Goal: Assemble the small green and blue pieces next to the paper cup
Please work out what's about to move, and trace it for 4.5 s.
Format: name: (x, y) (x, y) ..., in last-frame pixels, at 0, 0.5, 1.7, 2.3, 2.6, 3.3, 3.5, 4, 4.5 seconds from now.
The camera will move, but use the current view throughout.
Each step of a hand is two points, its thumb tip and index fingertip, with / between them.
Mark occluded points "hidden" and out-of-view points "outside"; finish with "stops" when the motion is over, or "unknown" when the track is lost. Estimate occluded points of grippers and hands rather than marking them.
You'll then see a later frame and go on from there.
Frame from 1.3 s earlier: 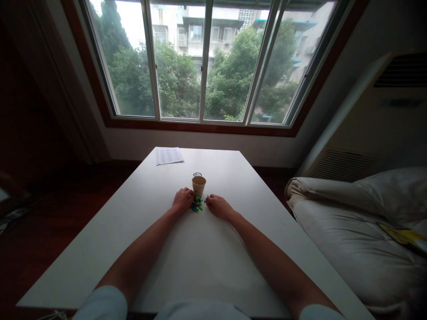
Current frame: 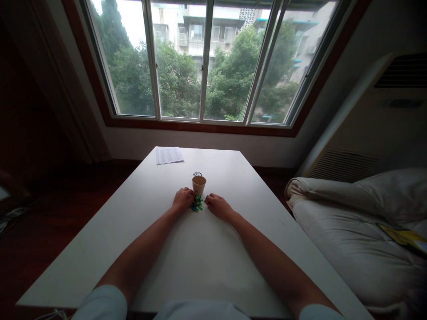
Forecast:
right hand: (211, 204)/(207, 205) (211, 204)/(207, 205) (209, 204)/(207, 206) (211, 205)/(209, 207) (210, 204)/(209, 207) (210, 204)/(209, 206) (212, 204)/(208, 205) (212, 204)/(207, 204) (207, 189)/(204, 191)

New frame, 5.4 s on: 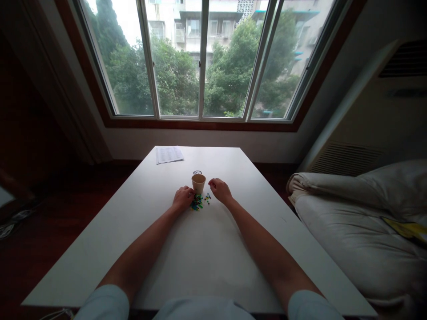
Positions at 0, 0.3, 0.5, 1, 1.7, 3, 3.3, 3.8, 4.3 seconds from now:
right hand: (213, 185)/(210, 185) (207, 194)/(206, 192) (206, 195)/(206, 194) stops

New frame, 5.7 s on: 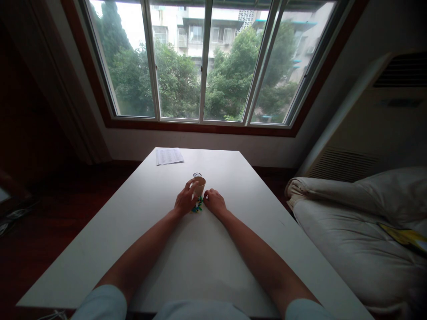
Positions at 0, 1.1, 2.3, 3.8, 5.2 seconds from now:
left hand: (196, 194)/(199, 182) (191, 192)/(193, 181) (194, 198)/(196, 197) stops
right hand: (206, 198)/(205, 197) (206, 198)/(206, 197) (206, 195)/(205, 197) (207, 192)/(203, 191) (207, 191)/(203, 184)

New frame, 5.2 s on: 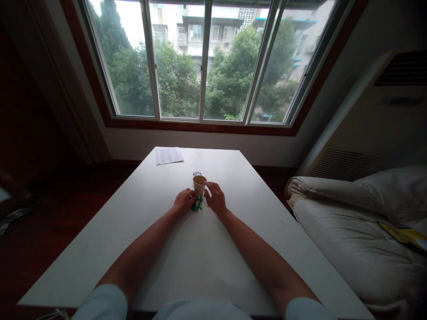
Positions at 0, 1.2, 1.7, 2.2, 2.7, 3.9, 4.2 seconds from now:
right hand: (207, 190)/(203, 183) (206, 190)/(204, 183) (202, 196)/(205, 196) (205, 196)/(208, 196) (203, 198)/(204, 197) (201, 200)/(202, 198) (201, 201)/(201, 199)

